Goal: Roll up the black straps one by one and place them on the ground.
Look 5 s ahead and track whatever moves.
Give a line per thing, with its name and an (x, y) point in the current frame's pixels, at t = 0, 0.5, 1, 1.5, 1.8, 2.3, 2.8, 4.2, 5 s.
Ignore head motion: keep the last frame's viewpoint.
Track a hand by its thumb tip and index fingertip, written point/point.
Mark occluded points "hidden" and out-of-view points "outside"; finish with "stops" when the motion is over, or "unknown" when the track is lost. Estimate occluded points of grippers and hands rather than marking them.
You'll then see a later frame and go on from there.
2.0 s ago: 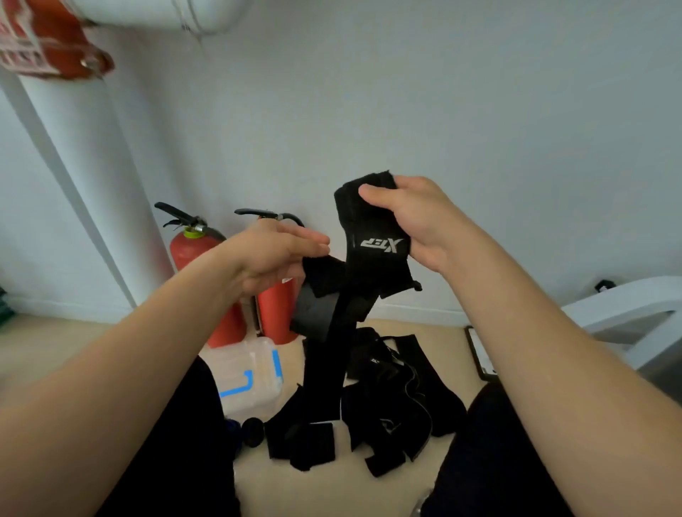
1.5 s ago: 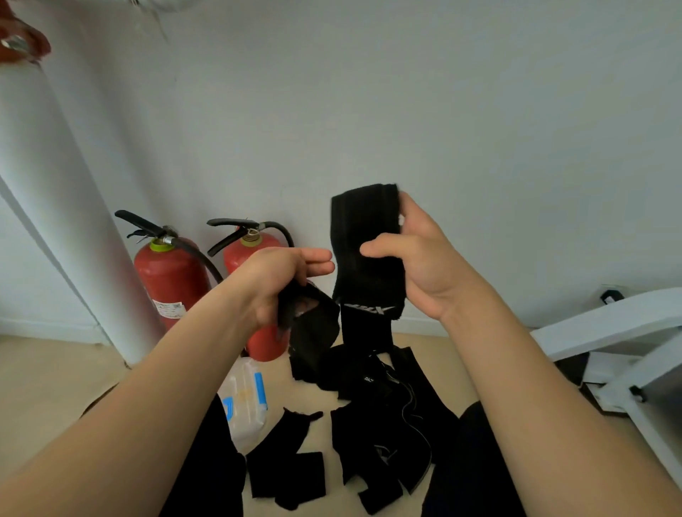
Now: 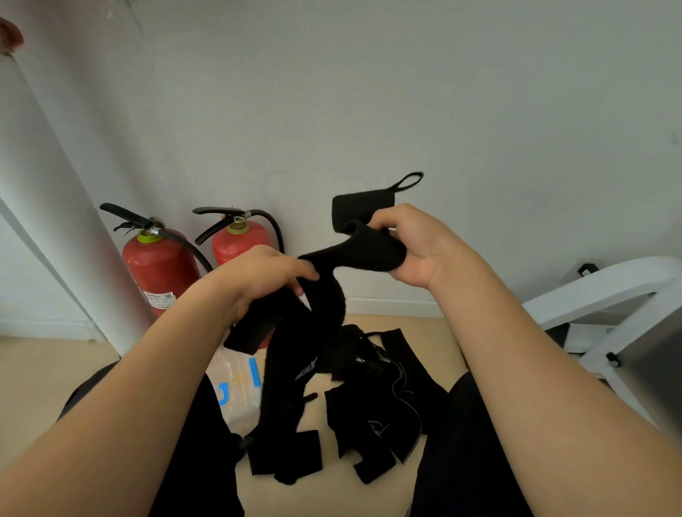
long black strap with white logo: (318, 290) (359, 300) (335, 292) (328, 295) (348, 312) (345, 317) (310, 337) (334, 327) (330, 348)
left hand: (315, 278)/(307, 288) (284, 254)/(293, 233) (299, 220)/(295, 206) (310, 230)/(298, 211) (297, 244)/(324, 222) (319, 251)/(323, 253) (330, 329)/(295, 336) (343, 317)/(320, 275) (326, 307)/(322, 272)
right hand: (364, 233)/(358, 226) (353, 251)/(342, 258) (338, 260)/(321, 265) (313, 258)/(309, 252) (334, 232)/(337, 255) (315, 236)/(339, 273) (352, 311)/(334, 307) (341, 384)/(334, 369) (349, 467)/(345, 441)

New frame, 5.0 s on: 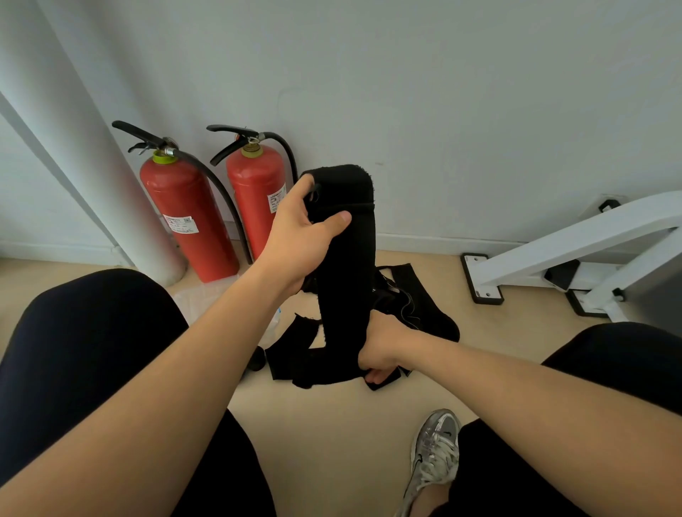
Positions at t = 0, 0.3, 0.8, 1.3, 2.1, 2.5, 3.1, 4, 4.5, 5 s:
long black strap with white logo: (346, 261) (340, 268) (348, 277) (350, 309) (345, 282) (331, 253) (330, 219) (327, 207) (334, 208) (335, 212)
left hand: (345, 216)/(342, 180) (335, 220)/(329, 179) (345, 281)/(359, 243) (337, 364)/(357, 338) (342, 291)/(351, 280) (333, 155)/(335, 175) (325, 162)/(340, 151) (332, 140)/(325, 157) (344, 158)/(338, 159) (343, 168)/(341, 157)
right hand: (361, 367)/(358, 348) (379, 366)/(383, 365) (376, 200)/(339, 237) (337, 223)/(346, 203) (356, 203)/(365, 187) (335, 225)/(335, 188) (348, 141)/(355, 153) (344, 158)/(346, 148) (351, 160)/(353, 160) (357, 168)/(355, 158)

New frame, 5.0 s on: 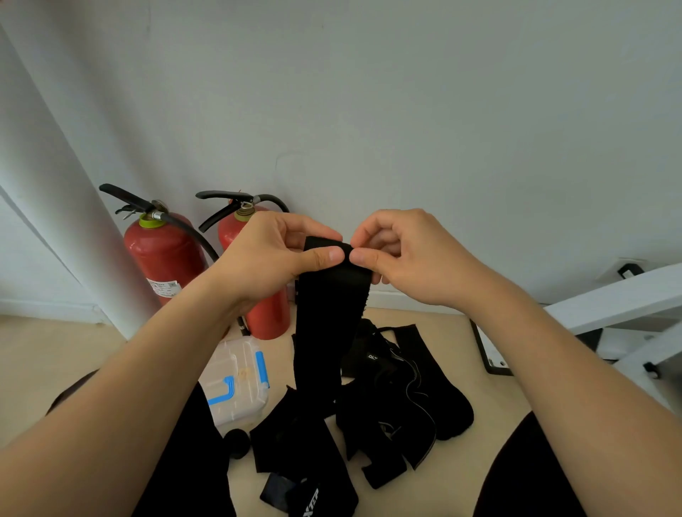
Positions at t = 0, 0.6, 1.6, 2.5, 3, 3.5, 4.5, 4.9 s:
long black strap with white logo: (328, 304) (338, 305) (339, 295) (337, 307) (332, 301) (326, 307) (331, 292) (334, 292)
left hand: (338, 256)/(337, 240) (340, 255)/(342, 247) (344, 261)/(325, 255) (339, 245)/(320, 258) (333, 260)/(329, 257) (334, 275)/(335, 247) (335, 242)/(334, 238) (319, 211)/(333, 253)
right hand: (355, 253)/(353, 241) (351, 271)/(345, 264) (356, 264)/(355, 264) (350, 269)/(354, 269) (348, 268)/(345, 259) (351, 267)/(349, 282) (352, 245)/(347, 253) (342, 246)/(343, 239)

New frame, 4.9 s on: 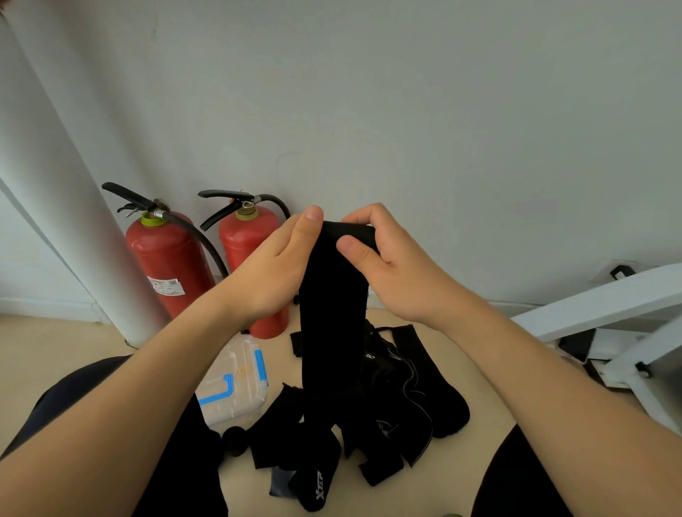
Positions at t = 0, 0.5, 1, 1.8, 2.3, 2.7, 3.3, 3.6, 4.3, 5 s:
long black strap with white logo: (335, 288) (326, 292) (330, 282) (327, 274) (333, 272) (336, 274) (333, 269) (334, 262) (335, 259) (333, 272)
left hand: (321, 208)/(334, 250) (322, 226)/(332, 232) (325, 236)/(331, 227) (324, 233)/(337, 226) (322, 235)/(332, 232) (337, 237)/(337, 221) (332, 245)/(331, 227) (345, 263)/(337, 228) (329, 260)/(337, 243) (338, 237)/(344, 248)
right hand: (343, 243)/(344, 237) (343, 222)/(325, 255) (354, 199)/(336, 242) (335, 225)/(339, 207) (333, 228)/(339, 218) (348, 202)/(343, 221) (345, 212)/(341, 209) (348, 204)/(344, 216) (337, 231)/(342, 211) (333, 282)/(344, 252)

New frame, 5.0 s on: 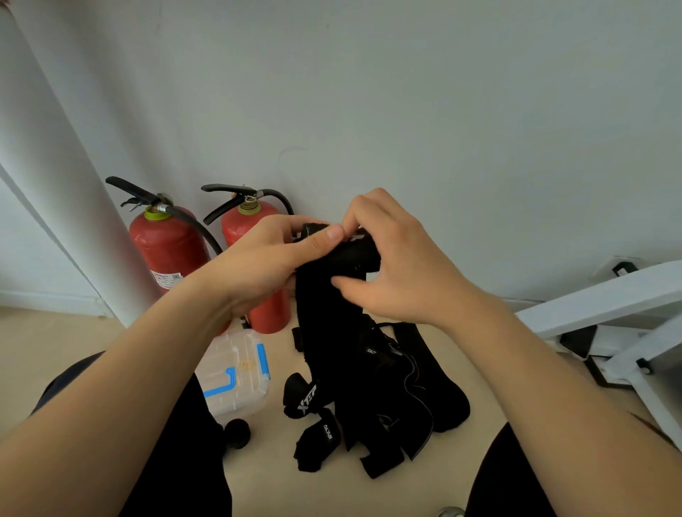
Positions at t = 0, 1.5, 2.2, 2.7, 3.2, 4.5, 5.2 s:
long black strap with white logo: (336, 264) (323, 254) (319, 210) (301, 201) (290, 203) (340, 253) (337, 254)
short black wrist strap: (317, 439) (317, 439) (317, 439) (281, 380) (303, 438) stops
left hand: (341, 229)/(346, 241) (324, 278)/(322, 219) (314, 209)/(295, 179) (289, 191)/(263, 169) (271, 181)/(240, 159) (333, 215)/(335, 220) (334, 226)/(338, 210)
right hand: (336, 274)/(346, 244) (331, 211)/(326, 223) (334, 262)/(337, 260) (328, 344)/(324, 336) (348, 336)/(345, 336) (345, 208)/(346, 188) (344, 218)/(345, 202)

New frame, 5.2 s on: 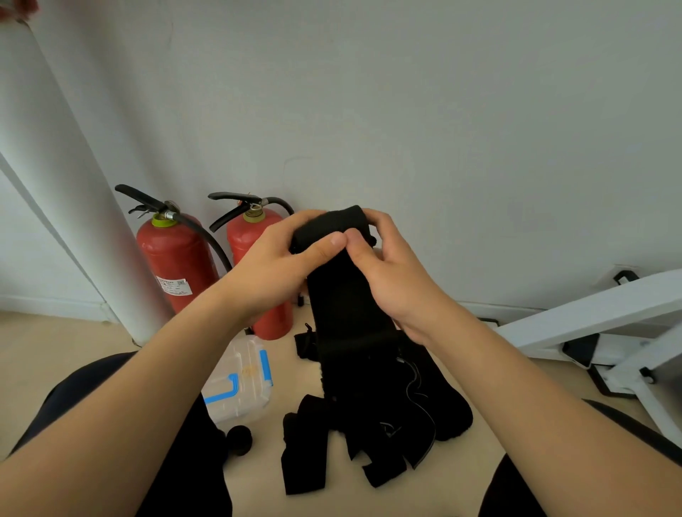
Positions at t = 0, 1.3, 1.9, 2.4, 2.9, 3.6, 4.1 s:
long black strap with white logo: (341, 261) (355, 249) (345, 245) (343, 275) (346, 267) (330, 333) (255, 463)
left hand: (339, 234)/(342, 219) (356, 269)/(347, 209) (349, 250)/(345, 235) (347, 310)/(344, 228) (366, 295)/(351, 257) (340, 330)/(343, 306) (258, 467)/(258, 446)
right hand: (348, 227)/(349, 211) (367, 227)/(366, 240) (358, 234)/(345, 229) (354, 242)/(346, 246) (356, 247)/(357, 246) (346, 289)/(342, 307) (331, 422)/(334, 431)

